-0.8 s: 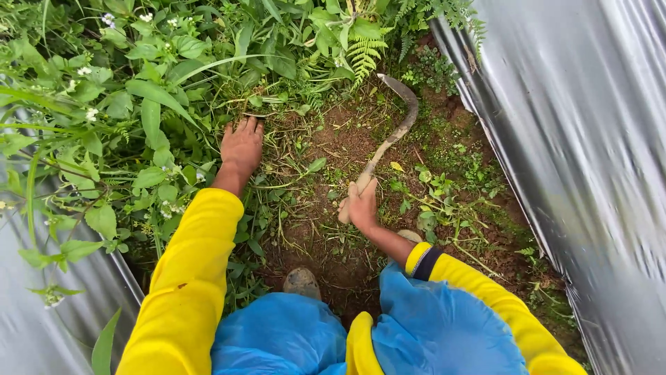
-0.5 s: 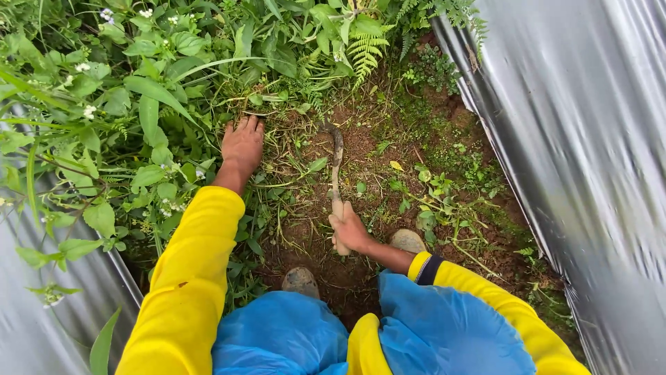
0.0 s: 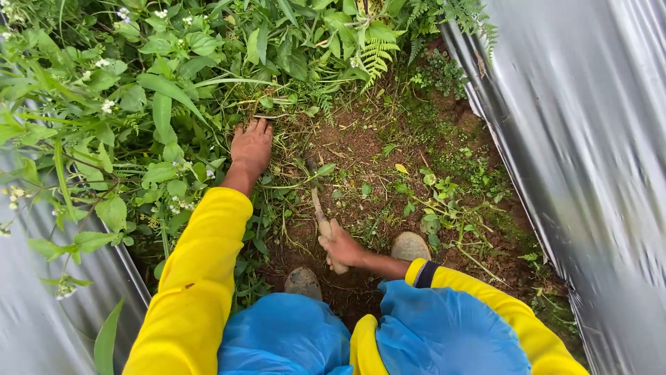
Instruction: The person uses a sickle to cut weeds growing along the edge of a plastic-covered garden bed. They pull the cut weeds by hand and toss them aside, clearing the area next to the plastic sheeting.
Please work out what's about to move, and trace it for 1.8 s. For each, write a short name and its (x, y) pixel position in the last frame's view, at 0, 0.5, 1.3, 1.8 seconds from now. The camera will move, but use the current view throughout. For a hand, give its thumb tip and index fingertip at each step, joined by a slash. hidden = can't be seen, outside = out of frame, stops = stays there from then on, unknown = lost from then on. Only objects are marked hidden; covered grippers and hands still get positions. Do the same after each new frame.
sickle with wooden handle: (317, 203) (316, 209) (330, 208) (318, 212)
right hand: (321, 238)/(325, 234) (323, 235)/(330, 226) (333, 237)/(338, 228) (325, 248)/(329, 242)

